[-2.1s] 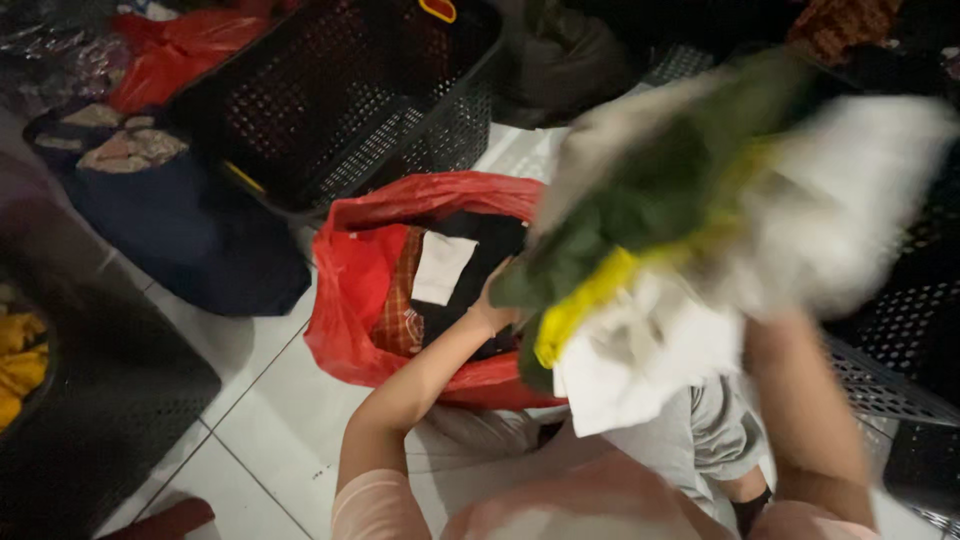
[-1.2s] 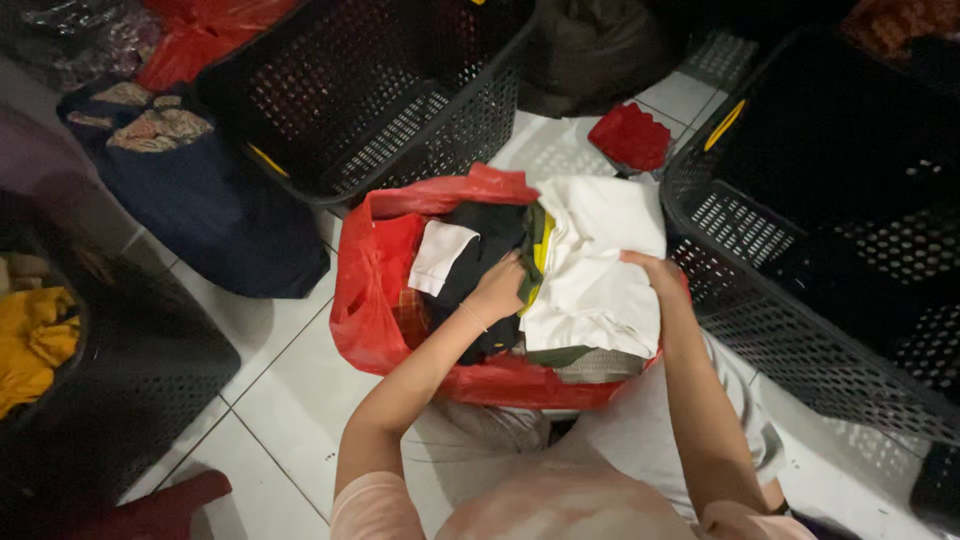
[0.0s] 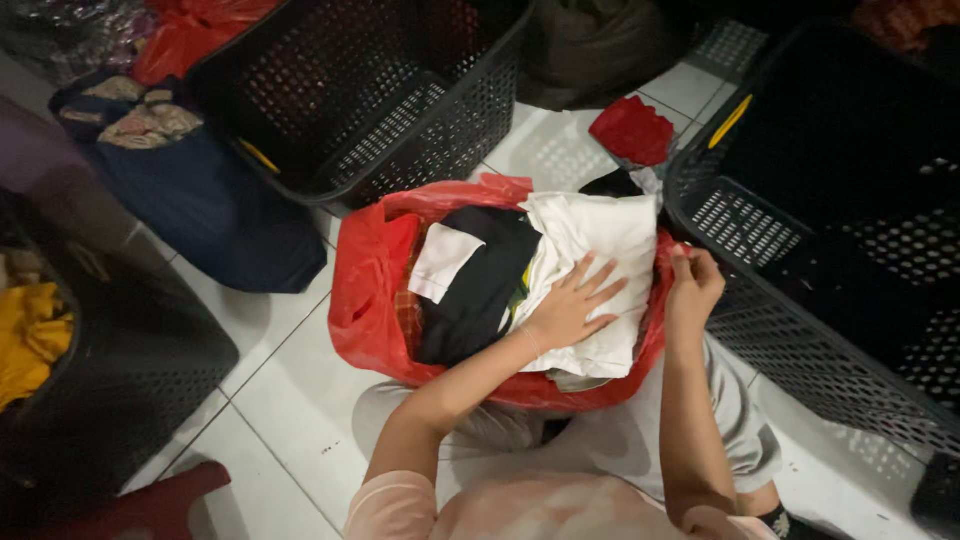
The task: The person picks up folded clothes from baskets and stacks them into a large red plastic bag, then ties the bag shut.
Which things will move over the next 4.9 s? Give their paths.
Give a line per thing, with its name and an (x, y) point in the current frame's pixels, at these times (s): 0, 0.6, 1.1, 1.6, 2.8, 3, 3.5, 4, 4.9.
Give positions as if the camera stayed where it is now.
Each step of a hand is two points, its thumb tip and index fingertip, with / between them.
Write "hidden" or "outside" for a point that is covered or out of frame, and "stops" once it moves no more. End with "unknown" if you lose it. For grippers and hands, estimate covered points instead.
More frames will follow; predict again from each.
large red plastic bag: (502, 297) (482, 296) (498, 290) (503, 272) (531, 295) (531, 295) (531, 295) (531, 295) (510, 281)
stack of white, yellow and green folded clothes: (588, 282) (590, 279) (593, 294) (593, 310) (595, 297) stops
small stack of red and grey folded clothes: (631, 133) (631, 133) (631, 133) (631, 133) (631, 133) (631, 133) (635, 130) (638, 157) (598, 23)
left hand: (614, 318)/(626, 279) (605, 329)/(618, 297) (631, 251)/(624, 218) (639, 266)/(636, 255) (532, 285)/(510, 246) (532, 286)/(511, 245) (531, 317)/(518, 282) (524, 334)/(518, 314) (495, 228)/(491, 211)
right hand: (682, 249)/(681, 260) (695, 219)/(693, 227) (669, 215)/(679, 204) (721, 207)/(728, 205) (538, 211)/(543, 178) (559, 134)/(570, 129) (637, 119)/(658, 103) (642, 159)/(669, 135) (607, 41)/outside

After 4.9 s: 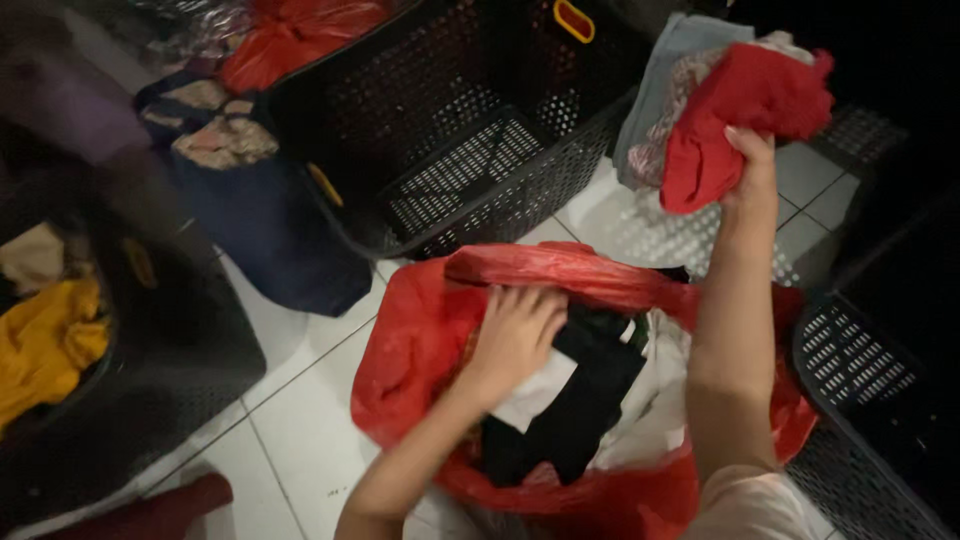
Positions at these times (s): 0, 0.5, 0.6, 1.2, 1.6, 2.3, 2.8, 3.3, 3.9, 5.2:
large red plastic bag: (562, 382) (561, 358) (562, 366) (563, 395) (529, 362) (547, 357) (543, 393) (556, 394) (546, 368) (546, 368)
small stack of red and grey folded clothes: (723, 117) (542, 289) (547, 270) hidden hidden hidden hidden (566, 285) stops
black and white folded socks: (675, 274) (675, 274) (675, 274) (675, 274) (675, 274) (640, 294) (666, 194) (543, 386) (511, 377) (504, 283)
small folded white cloth: (537, 387) (537, 387) (537, 387) (537, 387) (537, 387) (537, 387) (537, 387) (537, 387) (565, 404) hidden
left hand: (559, 325)/(557, 304) (510, 183)/(509, 184) (510, 197)/(514, 197) (535, 301)/(535, 293) (511, 350)/(502, 353) (511, 352)/(503, 359) (500, 282)/(501, 286) (494, 260)/(490, 242) (490, 333)/(485, 312) (553, 370)/(558, 330)
right hand: (729, 139)/(742, 91) (569, 294)/(567, 258) (574, 277)/(565, 245) (573, 302)/(572, 289) (670, 182)/(673, 181) (651, 299)/(658, 288) (678, 199)/(691, 173) (528, 380)/(524, 337) (523, 391)/(512, 344) (552, 314)/(528, 279)

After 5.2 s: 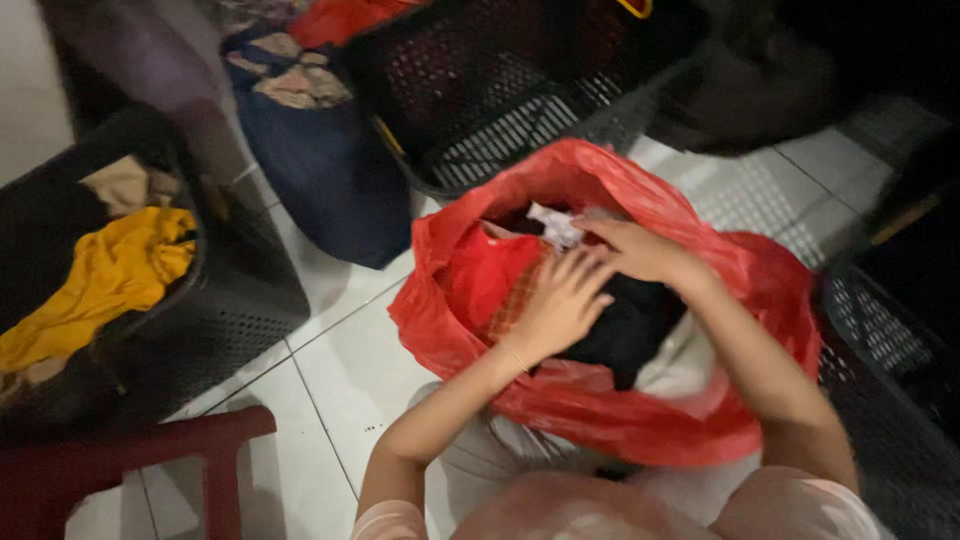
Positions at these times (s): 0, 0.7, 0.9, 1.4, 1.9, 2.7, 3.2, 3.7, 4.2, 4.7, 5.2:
large red plastic bag: (600, 307) (600, 307) (600, 307) (600, 307) (600, 307) (600, 307) (577, 303) (576, 310) (586, 336) (590, 331) (613, 320)
folded dark navy trousers: hidden outside outside outside (934, 490) outside outside (956, 331) (573, 362) (583, 367) (585, 365)
black laundry basket with yellow handles: (897, 368) outside outside outside outside outside stops
left hand: (603, 296)/(612, 257) (896, 467)/(910, 433) (856, 477)/(849, 439) (839, 481)/(831, 441) (850, 477)/(875, 427) (808, 524)/(881, 531) (689, 271)/(727, 230) (631, 377)/(624, 324) (538, 484)/(558, 464) (553, 511)/(573, 497) (487, 322)/(446, 269)
right hand: (598, 256)/(577, 222) (861, 462)/(852, 452) (893, 479)/(844, 462) (899, 419)/(887, 392) outside unknown

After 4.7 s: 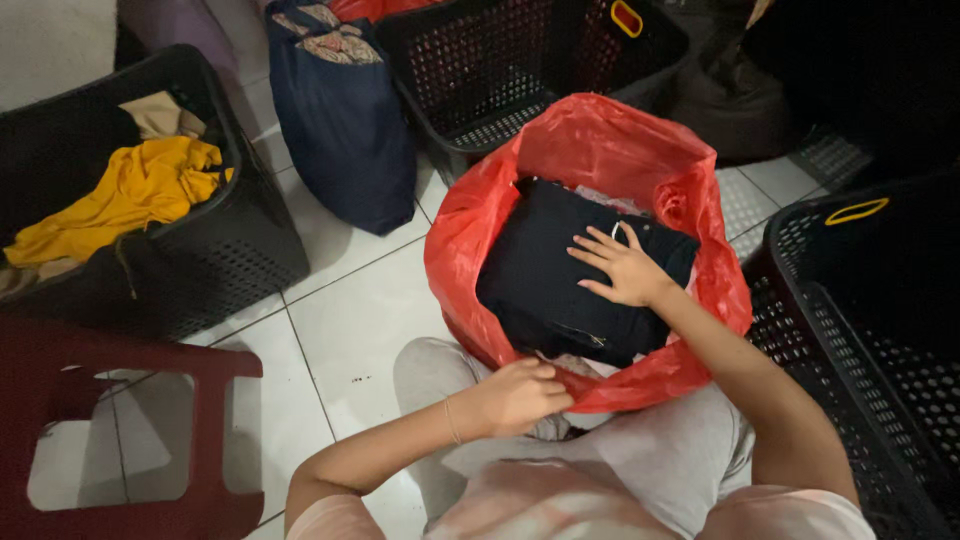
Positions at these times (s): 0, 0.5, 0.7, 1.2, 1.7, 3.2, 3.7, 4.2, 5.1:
large red plastic bag: (585, 262) (603, 264) (591, 286) (579, 296) (584, 288) (597, 281) (598, 290) (624, 280) (617, 281)
left hand: (542, 420)/(560, 408) (498, 249)/(470, 196) (491, 244)/(479, 222) (438, 239)/(439, 240) (457, 254)/(453, 259) (435, 225)/(436, 228) (433, 230)/(428, 228) (492, 262)/(456, 224) (771, 363)/(767, 352)
right hand: (584, 288)/(570, 252) (709, 292)/(711, 256) (725, 324)/(734, 303) (726, 306)/(730, 303) (691, 256)/(705, 251) (762, 317)/(815, 287) (699, 334)/(751, 296) (879, 253)/(870, 263) (798, 210)/(806, 200)

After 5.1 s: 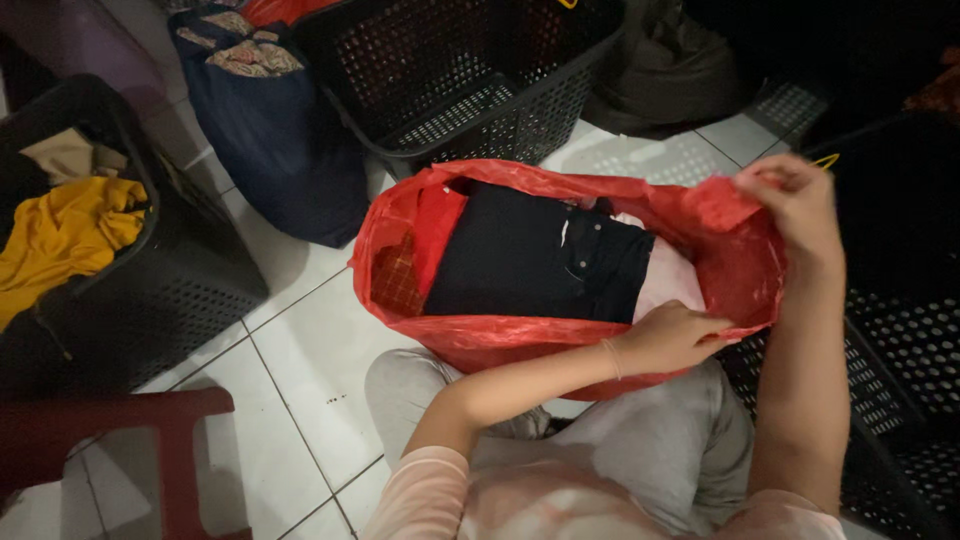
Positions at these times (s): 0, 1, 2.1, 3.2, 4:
large red plastic bag: (570, 278) (564, 265) (541, 238) (538, 246) (540, 255)
left hand: (733, 343)/(729, 331) (716, 309)/(716, 274) (609, 228)/(610, 228) (675, 287)/(681, 279) (408, 253)/(386, 240)
right hand: (749, 181)/(755, 169) (742, 182)/(736, 143) (641, 304)/(653, 279) (659, 317)/(682, 255) (664, 259)/(662, 276)

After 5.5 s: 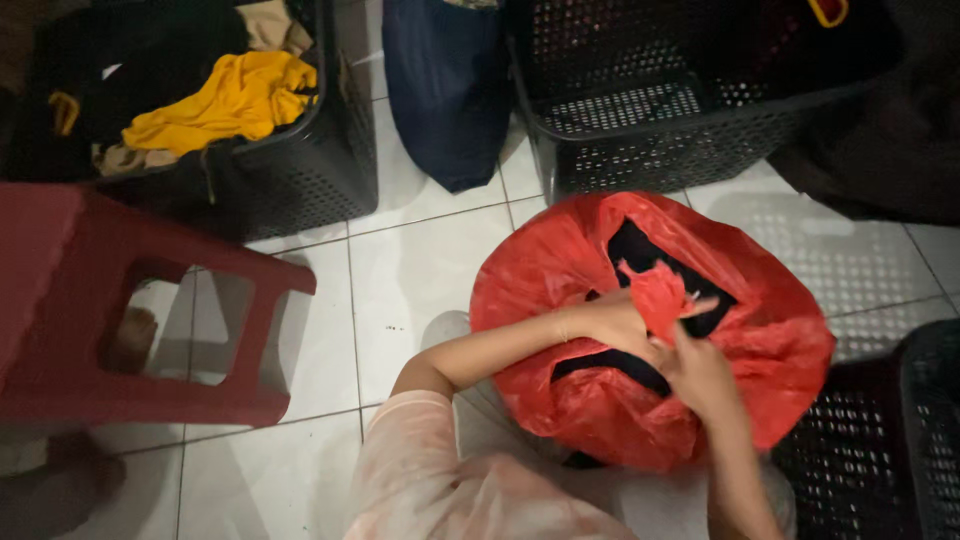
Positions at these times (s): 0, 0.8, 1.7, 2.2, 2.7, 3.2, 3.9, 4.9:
left hand: (667, 353)/(705, 294) (643, 283)/(630, 299) (660, 316)/(673, 319) (633, 294)/(652, 281) (632, 282)/(633, 279) (610, 302)/(625, 284) (555, 315)/(580, 311) (663, 299)/(659, 285)
right hand: (666, 346)/(674, 334) (668, 330)/(692, 288) (689, 299)/(689, 280) (688, 295)/(689, 287) (628, 333)/(637, 331) (622, 298)/(632, 281) (673, 294)/(679, 286) (667, 282)/(688, 254)

